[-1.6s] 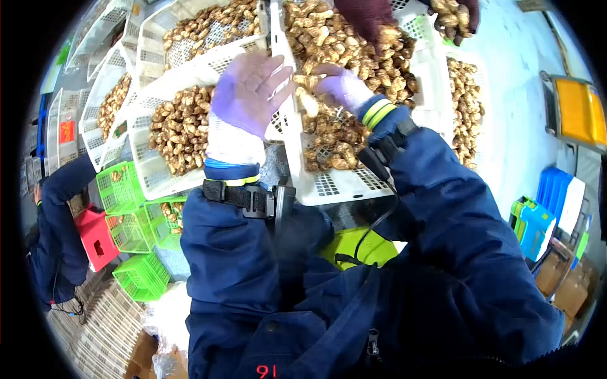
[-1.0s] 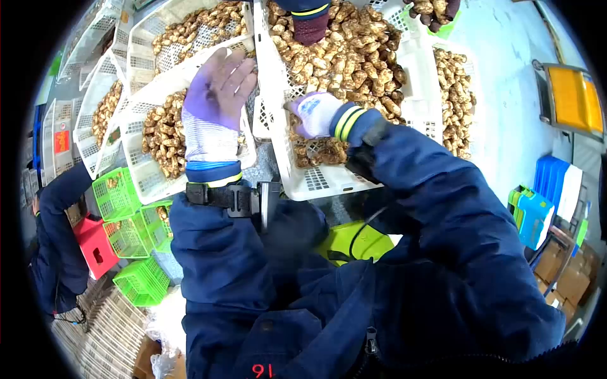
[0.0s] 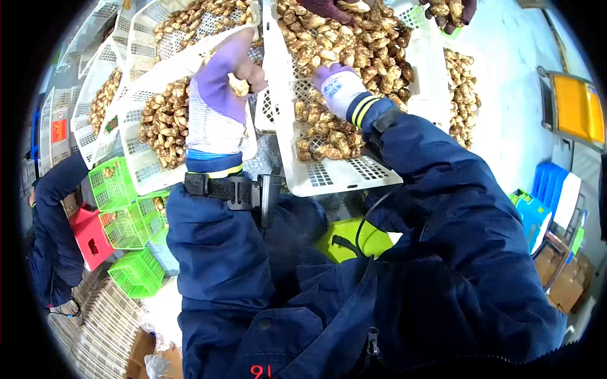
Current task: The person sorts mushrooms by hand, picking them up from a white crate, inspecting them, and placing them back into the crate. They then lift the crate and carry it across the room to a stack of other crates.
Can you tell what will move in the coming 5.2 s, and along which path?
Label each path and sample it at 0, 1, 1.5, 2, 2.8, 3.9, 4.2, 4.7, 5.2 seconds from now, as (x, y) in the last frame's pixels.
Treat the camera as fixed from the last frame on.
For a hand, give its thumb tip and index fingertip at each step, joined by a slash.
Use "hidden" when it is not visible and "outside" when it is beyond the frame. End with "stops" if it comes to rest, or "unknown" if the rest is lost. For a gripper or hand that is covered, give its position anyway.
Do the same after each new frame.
pale thick-stemmed mushroom: (239, 86) (300, 84) (249, 83) (301, 104) (275, 90) (345, 110) (346, 112) (315, 92) hidden
mottled tan mushroom: hidden (340, 39) (265, 69) (313, 102) (299, 92) (374, 94) (376, 95) (335, 89) hidden
cream and brown mushroom: hidden hidden hidden (371, 74) (310, 70) (363, 73) (365, 73) (337, 65) hidden
long brown-capped mushroom: hidden hidden hidden hidden (344, 88) (419, 84) (421, 87) (429, 102) (437, 115)
left hand: (237, 60)/(253, 35) (287, 52)/(310, 39) (239, 49)/(261, 35) (307, 73)/(316, 60) (276, 52)/(299, 39) (362, 90)/(368, 59) (361, 86)/(369, 57) (323, 46)/(338, 36) (350, 63)/(376, 82)
right hand: (333, 96)/(318, 78) (364, 45)/(363, 33) (356, 94)/(347, 84) (380, 77)/(379, 73) (365, 98)/(352, 86) (443, 99)/(417, 83) (432, 100)/(412, 90) (437, 114)/(452, 70) (449, 123)/(461, 66)

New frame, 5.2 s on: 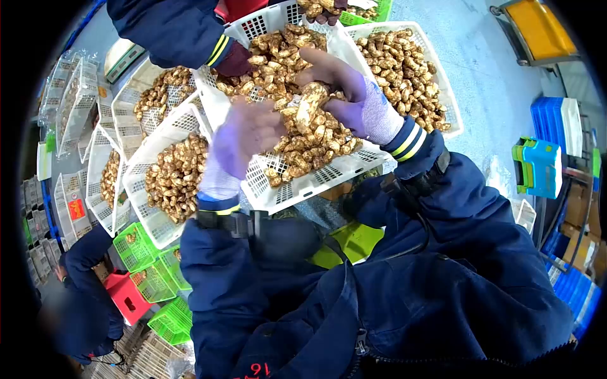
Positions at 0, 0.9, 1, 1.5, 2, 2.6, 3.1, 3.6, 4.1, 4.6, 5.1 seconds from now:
long brown-capped mushroom: (309, 106) (299, 105) (294, 104) (302, 110) hidden hidden hidden hidden hidden hidden hidden
round brown-capped mushroom: hidden hidden hidden hidden hidden hidden (315, 103) (306, 99) (363, 58) hidden hidden
small brown mushroom: hidden hidden hidden hidden hidden hidden hidden hidden hidden (295, 96) (381, 64)
left hand: (234, 105)/(270, 105) (284, 120)/(299, 120) (276, 117)/(301, 119) (291, 125)/(301, 129) (225, 117)/(232, 106) (228, 112)/(245, 105) (253, 112)/(269, 105) (249, 111)/(266, 104) (238, 112)/(252, 105) (222, 112)/(240, 104) (195, 114)/(211, 103)
right hand: (332, 105)/(305, 55) (314, 97)/(306, 71) (328, 88)/(315, 68) (314, 118)/(308, 116) (362, 66)/(356, 57) (328, 82)/(322, 71) (329, 93)/(310, 87) (303, 114)/(292, 77) (362, 65)/(356, 49) (295, 106)/(295, 93) (377, 74)/(373, 52)

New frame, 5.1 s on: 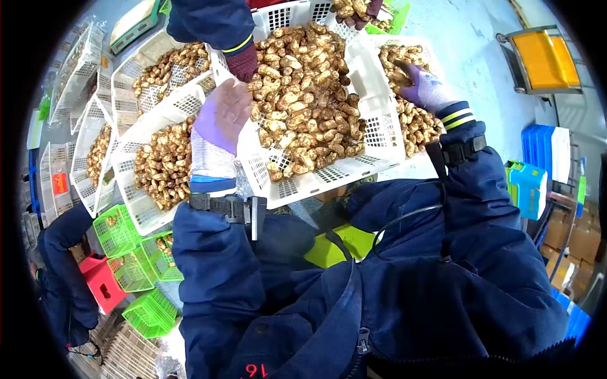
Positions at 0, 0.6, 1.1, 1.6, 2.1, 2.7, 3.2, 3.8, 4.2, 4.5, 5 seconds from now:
large-capped mottled mushroom: hidden hidden hidden hidden hidden hidden hidden (312, 76) (266, 104) (254, 122) (264, 122)
left hand: (217, 89)/(232, 82) (198, 95)/(217, 84) (202, 93)/(219, 84) (206, 94)/(221, 82) (209, 91)/(227, 82) (230, 92)/(237, 80) (208, 92)/(226, 84) (218, 89)/(234, 85) (251, 91)/(264, 82) (253, 99)/(259, 91) (259, 95)/(273, 94)
right hand: (398, 84)/(396, 63) (299, 102)/(291, 86) (306, 86)/(295, 72) (306, 135)/(300, 132) (299, 120)/(294, 108) (310, 78)/(314, 74) (303, 91)/(311, 87) (321, 79)/(315, 66) (329, 87)/(328, 74) (326, 86)/(328, 81) (342, 115)/(342, 109)

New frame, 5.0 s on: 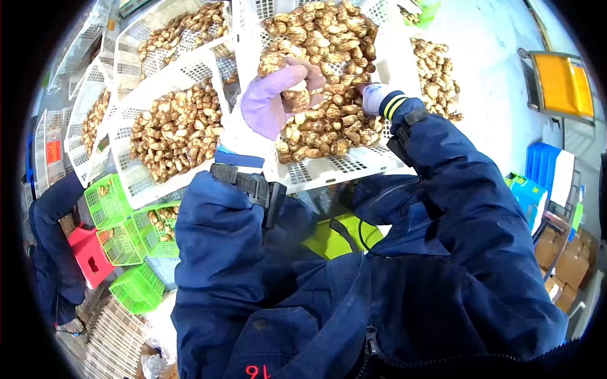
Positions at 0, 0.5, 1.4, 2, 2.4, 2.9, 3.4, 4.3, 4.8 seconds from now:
large-capped mottled mushroom: (295, 99) (294, 108) (290, 98) (281, 93) (259, 82) (279, 76) (323, 78) (366, 88) hidden
long pale mushroom: hidden (332, 81) (302, 72) (283, 71) (250, 60) (132, 117) hidden hidden hidden
slender tan mushroom: hidden hidden (373, 45) (281, 50) (244, 39) (134, 95) hidden hidden hidden
left hand: (294, 66)/(309, 68) (297, 73)/(313, 56) (263, 52)/(302, 42) (244, 55)/(273, 37) (202, 59)/(238, 25) (110, 131)/(152, 91) (306, 93)/(316, 86) (347, 87)/(363, 105) (191, 84)/(231, 61)
right hand: (365, 102)/(365, 96) (340, 51)/(333, 44) (378, 55)/(368, 41) (319, 121)/(320, 80) (268, 106)/(287, 68) (322, 77)/(299, 89) (353, 86)/(331, 54) (385, 103)/(358, 59) (417, 74)/(407, 58)

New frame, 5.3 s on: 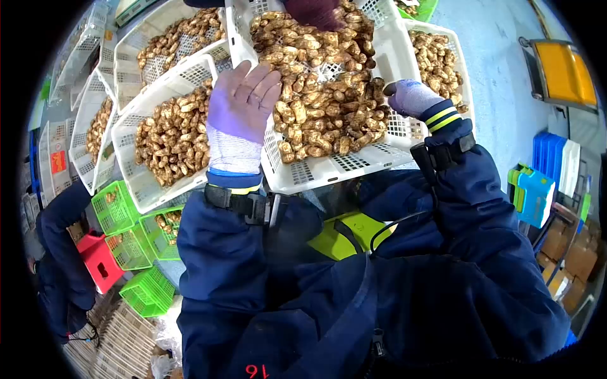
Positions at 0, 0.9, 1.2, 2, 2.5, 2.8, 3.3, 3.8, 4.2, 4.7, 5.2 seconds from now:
brown-capped mushroom: hidden (372, 88) (357, 90) hidden hidden hidden hidden hidden hidden hidden hidden
cream-stemmed mushroom: hidden hidden hidden hidden hidden hidden hidden (312, 91) (307, 82) (314, 85) (274, 110)
mottled tan mushroom: hidden hidden hidden hidden hidden hidden hidden hidden hidden (387, 89) (367, 115)
left hand: (223, 71)/(250, 67) (363, 112)/(364, 103) (359, 106)/(348, 87) (335, 106)/(330, 99) (334, 104)/(331, 96) (344, 110)/(339, 102) (339, 109)/(333, 100) (274, 65)/(310, 65) (299, 80)/(308, 60) (313, 88)/(316, 69) (283, 105)/(283, 73)
right hand: (391, 97)/(393, 96) (394, 86)/(380, 59) (369, 101)/(360, 99) (362, 35)/(363, 20) (338, 102)/(316, 80) (366, 32)/(361, 24) (337, 62)/(334, 45) (362, 59)/(342, 48) (353, 95)/(348, 79) (397, 110)/(385, 106) (381, 120)/(362, 135)

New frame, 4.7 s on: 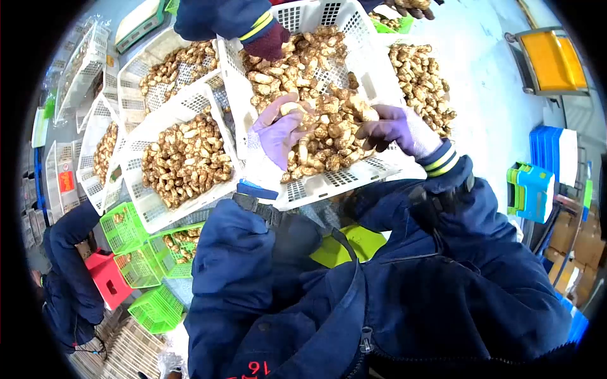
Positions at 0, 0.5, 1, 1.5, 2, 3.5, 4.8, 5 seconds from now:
cream-stemmed mushroom: (296, 112) (265, 136) (307, 144) (245, 131) (244, 139) hidden hidden hidden
mottled tan mushroom: (361, 108) (344, 133) (332, 131) (249, 117) (248, 122) hidden hidden hidden
stout mottled mushroom: hidden hidden hidden hidden hidden hidden (238, 122) (256, 131)
left hand: (295, 115)/(297, 97) (272, 131)/(270, 102) (306, 112)/(319, 104) (228, 100)/(245, 103) (211, 113)/(242, 84) (252, 109)/(271, 102) (224, 102)/(232, 93) (247, 110)/(255, 97)
right hand: (370, 126)/(362, 123) (357, 137)/(342, 152) (356, 124)/(353, 99) (322, 119)/(331, 115) (294, 85)/(288, 76) (345, 117)/(347, 108) (309, 119)/(301, 107) (305, 85)/(314, 79)

